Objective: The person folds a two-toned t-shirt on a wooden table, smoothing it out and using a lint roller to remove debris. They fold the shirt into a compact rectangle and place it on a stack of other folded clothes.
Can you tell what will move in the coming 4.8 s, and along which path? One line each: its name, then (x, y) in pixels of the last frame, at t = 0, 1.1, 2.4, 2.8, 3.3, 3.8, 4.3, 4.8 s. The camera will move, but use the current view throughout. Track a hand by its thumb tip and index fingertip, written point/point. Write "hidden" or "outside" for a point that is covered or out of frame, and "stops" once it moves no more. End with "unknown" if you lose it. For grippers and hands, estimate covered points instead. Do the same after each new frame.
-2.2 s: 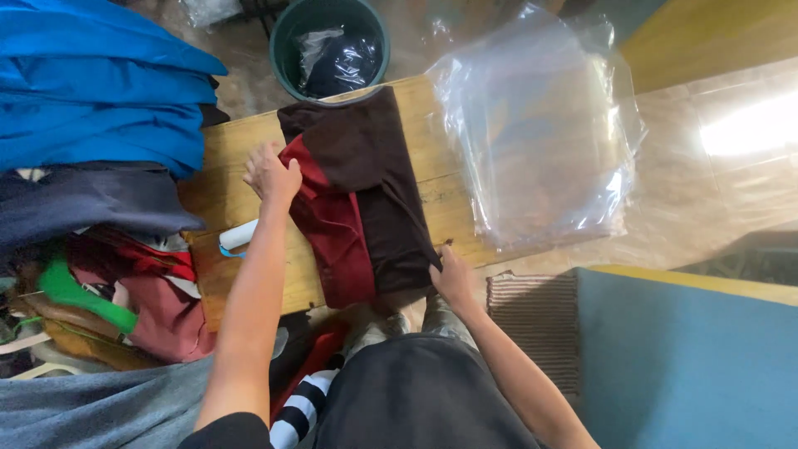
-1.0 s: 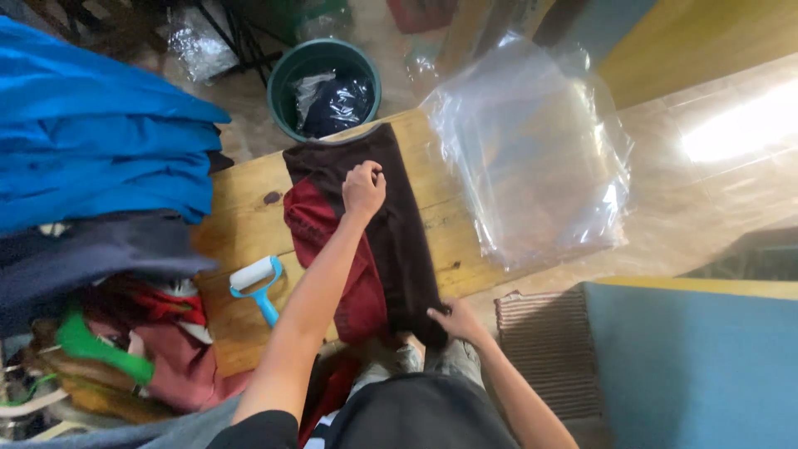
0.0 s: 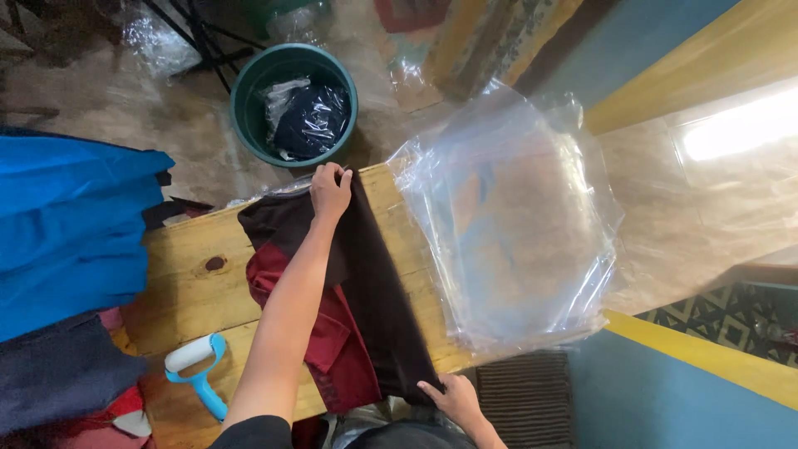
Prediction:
left hand: (348, 172)/(343, 176) (350, 296)/(342, 262) (376, 350)/(353, 332) (389, 347)/(365, 338) (388, 359)/(376, 359) (342, 329)/(336, 325) (323, 301)/(321, 293) (355, 192)/(351, 190)
right hand: (419, 382)/(451, 393) (406, 414)/(418, 400) (383, 353)/(390, 352) (398, 385)/(405, 397) (400, 391)/(401, 398) (406, 349)/(413, 341) (400, 355)/(410, 353) (403, 349)/(408, 352)

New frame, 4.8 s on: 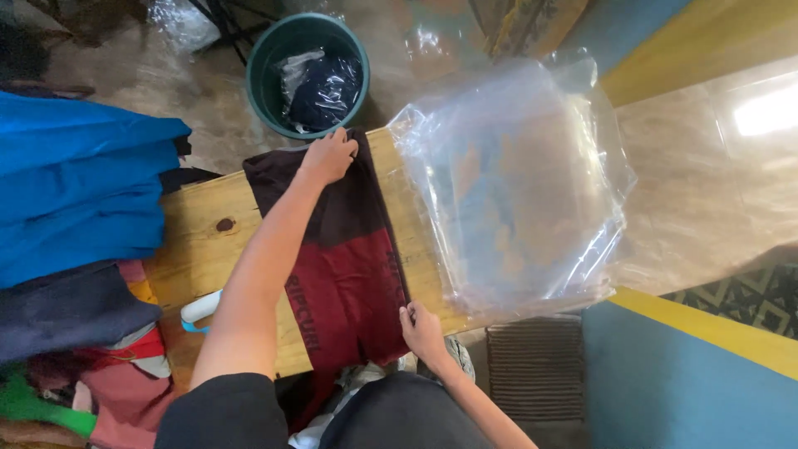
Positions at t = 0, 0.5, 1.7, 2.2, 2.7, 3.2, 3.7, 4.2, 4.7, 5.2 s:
brown and red two-toned shirt: (333, 253) (335, 256) (340, 251) (340, 251) (340, 251) (341, 251) (337, 240) (325, 236) (327, 236) (324, 247)
blue and white lint roller: (202, 314) (202, 314) (202, 314) (197, 325) (330, 222) (305, 284) (287, 244) (321, 289) (317, 299) (269, 324)
left hand: (354, 157)/(350, 156) (356, 160)/(361, 140) (248, 305)/(215, 302) (198, 338)/(173, 332) (327, 236)/(323, 223) (323, 294)/(280, 285) (292, 271)/(258, 250) (320, 322)/(295, 296) (321, 331)/(291, 309) (277, 360)/(240, 351)
right hand: (400, 311)/(406, 315) (400, 321)/(409, 313) (324, 181)/(317, 165) (327, 200)/(334, 164) (349, 169)/(334, 152) (347, 258)/(341, 229) (356, 231)/(355, 208) (395, 326)/(402, 313) (388, 310)/(394, 306) (375, 319)/(374, 308)

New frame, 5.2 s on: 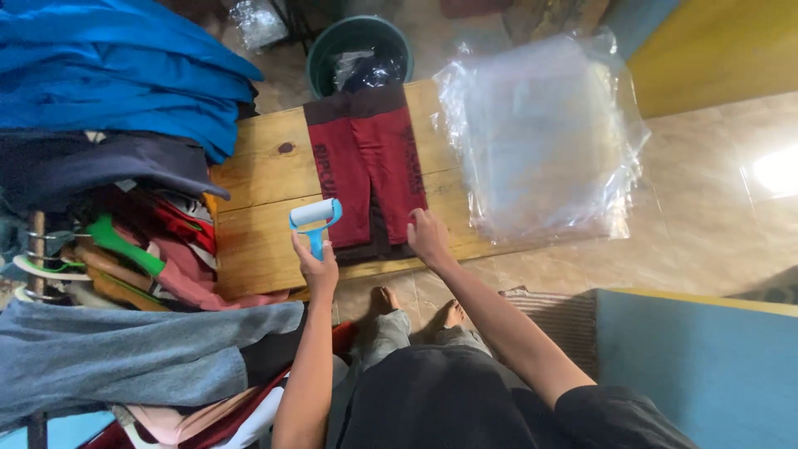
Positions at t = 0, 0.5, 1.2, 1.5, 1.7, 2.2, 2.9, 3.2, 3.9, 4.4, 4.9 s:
brown and red two-toned shirt: (368, 175) (367, 174) (383, 176) (384, 177) (384, 175) (379, 176) (379, 175) (378, 171) (369, 154) (365, 150) (382, 146)
blue and white lint roller: (315, 224) (277, 201) (261, 211) stops
left hand: (323, 244)/(293, 232) (283, 211)/(259, 198) (316, 225)/(310, 219) (357, 255)/(338, 245) (358, 265)/(349, 265) (348, 263)/(347, 270) (343, 240)/(341, 242) (336, 143)/(343, 136) (358, 133)/(364, 122) (380, 150)/(382, 141) (349, 112)/(335, 95)
right hand: (410, 224)/(411, 215) (366, 179)/(374, 155) (381, 242)/(388, 241) (385, 243)/(398, 235) (382, 232)/(391, 230) (375, 251)/(382, 241) (372, 236)/(368, 225) (359, 227)/(364, 204) (376, 169)/(380, 147) (390, 156)/(382, 152) (359, 178)/(368, 145)

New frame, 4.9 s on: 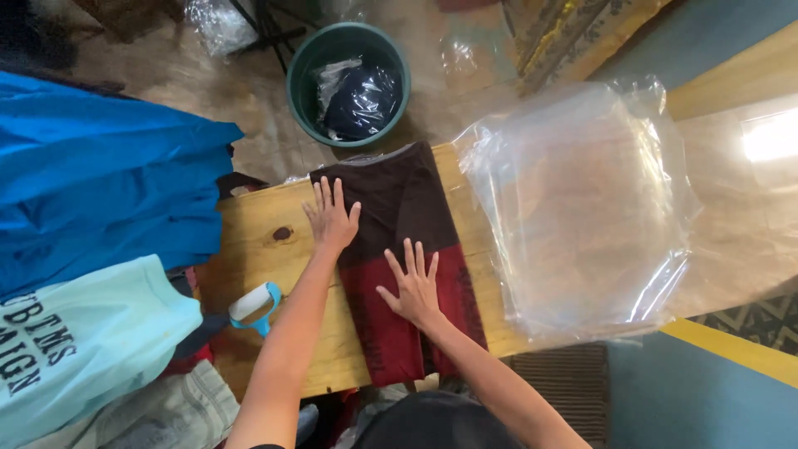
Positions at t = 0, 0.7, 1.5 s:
blue and white lint roller: (257, 312) (262, 313) (370, 240)
left hand: (359, 203)/(339, 180) (292, 313)/(252, 303) (391, 258)/(370, 241)
right hand: (379, 288)/(386, 250) (388, 276)/(404, 232) (406, 300)/(416, 258)

